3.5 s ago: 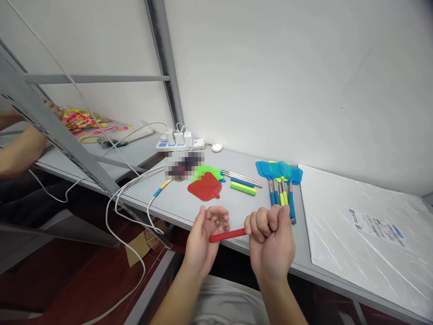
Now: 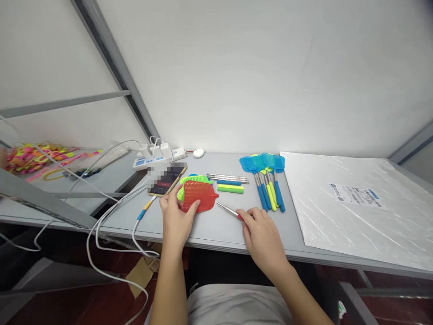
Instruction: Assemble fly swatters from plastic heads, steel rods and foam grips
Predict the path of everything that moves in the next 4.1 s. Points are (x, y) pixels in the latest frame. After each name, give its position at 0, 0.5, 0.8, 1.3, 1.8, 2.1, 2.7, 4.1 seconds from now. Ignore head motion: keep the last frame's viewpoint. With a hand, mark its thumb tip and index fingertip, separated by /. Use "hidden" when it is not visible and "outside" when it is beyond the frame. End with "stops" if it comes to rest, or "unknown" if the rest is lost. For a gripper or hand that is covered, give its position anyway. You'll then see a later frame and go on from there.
red foam grip: (242, 218) (244, 218) (243, 223) (245, 229) (245, 228) (244, 229) (243, 228) (248, 229)
red plastic swatter head: (199, 196) (198, 195) (196, 199) (195, 198) (194, 198) (194, 198) (192, 191) (189, 199)
left hand: (200, 200)/(183, 184) (181, 195)/(180, 190) (178, 196)/(177, 191) (177, 196)/(177, 192) (176, 197)/(176, 193) (174, 196)/(172, 192) (200, 201)/(200, 198) (207, 206)/(208, 209)
right hand: (246, 223)/(237, 213) (247, 221)/(240, 212) (242, 224)/(238, 221) stops

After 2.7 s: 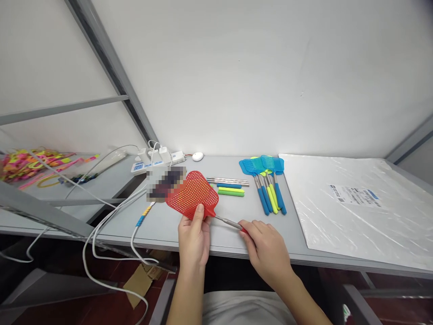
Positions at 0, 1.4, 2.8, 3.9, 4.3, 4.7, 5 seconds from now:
telescopic steel rod: (229, 222) (233, 222) (226, 216) (225, 216) (231, 222) (232, 227) (239, 230)
red plastic swatter head: (193, 196) (190, 204) (174, 212) (175, 216) (180, 217) (183, 217) (189, 219)
left hand: (202, 206)/(201, 202) (208, 211)/(209, 214) (196, 212)/(200, 213) (195, 214)/(206, 216) (201, 220)/(218, 219) (207, 221)/(224, 221) (216, 227)/(234, 226)
right hand: (245, 232)/(239, 227) (247, 233)/(239, 227) (244, 219)/(239, 219) (247, 215)/(241, 217) (250, 227)/(242, 228) (246, 233)/(240, 232) (250, 235)/(261, 251)

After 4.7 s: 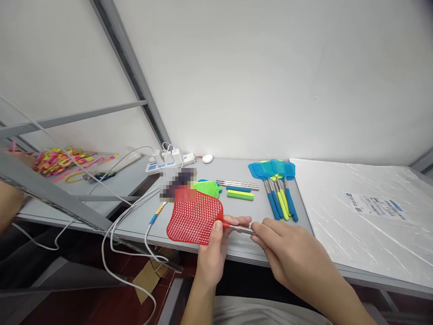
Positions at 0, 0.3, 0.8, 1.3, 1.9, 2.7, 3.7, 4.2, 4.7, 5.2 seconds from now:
red foam grip: hidden hidden hidden hidden (283, 243) hidden outside outside hidden hidden
telescopic steel rod: (243, 230) (251, 234) (241, 228) (245, 232) (231, 230) (217, 230) (288, 218) (278, 215) (255, 200) (243, 197)
red plastic swatter head: (196, 217) (201, 219) (199, 219) (205, 222) (163, 213) (99, 210) (153, 188) (144, 175) (136, 163) (130, 161)
left hand: (218, 222)/(235, 224) (228, 229)/(245, 229) (229, 223)/(241, 223) (236, 228)/(247, 227) (192, 218)/(201, 219) (166, 218)/(184, 226) (246, 206)/(262, 209) (226, 193)/(239, 202) (237, 187)/(250, 191) (228, 187)/(238, 191)
right hand: (257, 237)/(251, 236) (262, 240)/(272, 256) (249, 228)/(255, 241) (244, 235)/(241, 245) (267, 236)/(285, 254) (287, 247)/(303, 255) (323, 229)/(345, 238) (365, 244)/(380, 252) (374, 231)/(380, 236) (360, 228)/(369, 236)

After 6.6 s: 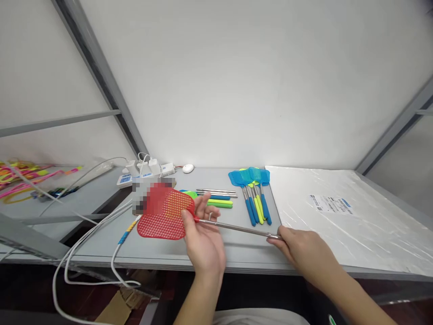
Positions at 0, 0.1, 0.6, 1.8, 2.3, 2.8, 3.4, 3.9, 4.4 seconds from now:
red foam grip: hidden hidden (257, 235) (257, 193) hidden hidden (256, 204) (258, 208) (260, 213)
telescopic steel rod: (238, 228) (244, 231) (228, 226) (253, 184) (258, 185) (257, 187) (249, 187) stops
red plastic swatter head: (166, 213) (191, 208) (184, 210) (246, 172) (252, 171) (251, 172) (242, 173) stops
left hand: (189, 209)/(204, 199) (214, 213)/(232, 204) (200, 212)/(215, 199) (208, 217)/(212, 213) (211, 219)/(214, 216) (212, 219)/(215, 217) (212, 223)/(218, 217) stops
right hand: (268, 238)/(281, 245) (255, 239)/(266, 248) (249, 238)/(251, 244) (259, 197)/(260, 194) (260, 201)/(260, 194) (258, 199)/(257, 194) (216, 242)/(211, 223) (251, 192)/(254, 192) (253, 189)/(253, 188)

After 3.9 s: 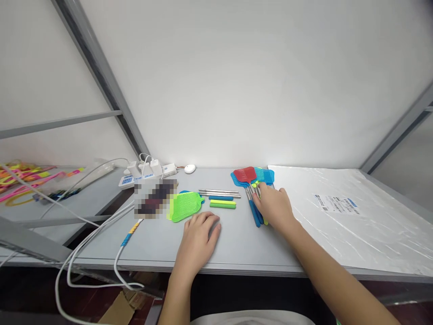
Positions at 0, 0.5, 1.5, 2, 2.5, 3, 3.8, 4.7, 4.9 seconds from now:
telescopic steel rod: hidden hidden hidden (224, 176) (255, 203) (261, 208) (268, 209) (269, 213) (262, 225)
green foam grip: (223, 206) (223, 206) (223, 206) (222, 210) (221, 209) (223, 206) (228, 225) (211, 225) (203, 219)
left hand: (218, 226)/(221, 222) (218, 227)/(222, 222) (223, 219)/(223, 213) (223, 221)/(223, 212) (224, 219)/(217, 199) (234, 224)/(237, 217) (230, 222)/(230, 215) (213, 223)/(210, 222) (203, 217)/(205, 216)

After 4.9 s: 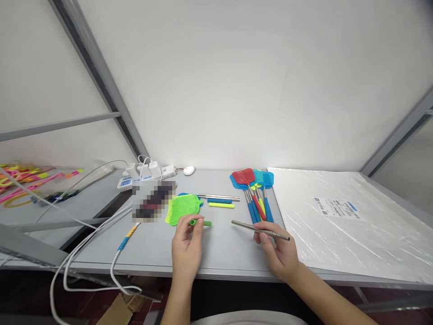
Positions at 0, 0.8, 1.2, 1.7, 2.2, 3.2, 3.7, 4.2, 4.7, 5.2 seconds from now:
telescopic steel rod: (260, 230) (265, 228) (255, 216) (229, 200) (232, 203) (224, 210) (206, 216) (212, 226) (216, 224) (216, 224)
green foam grip: (201, 223) (225, 223) (231, 232) (226, 232) (228, 230) (225, 235) (219, 230) (240, 230) (235, 226) (235, 226)
left hand: (202, 221)/(203, 220) (228, 225)/(234, 219) (242, 230)/(244, 224) (232, 231)/(224, 210) (229, 237)/(231, 237) (228, 239)/(230, 241) (224, 236)/(230, 232) (206, 227)/(204, 218) (201, 231)/(203, 222) (198, 225)/(193, 211)
right hand: (261, 236)/(256, 226) (272, 228)/(263, 226) (250, 217)/(247, 220) (218, 182)/(229, 203) (224, 186)/(234, 208) (213, 200)/(223, 219) (208, 225)/(202, 226) (218, 228)/(213, 226) (236, 246)/(233, 232) (230, 257)/(232, 233)

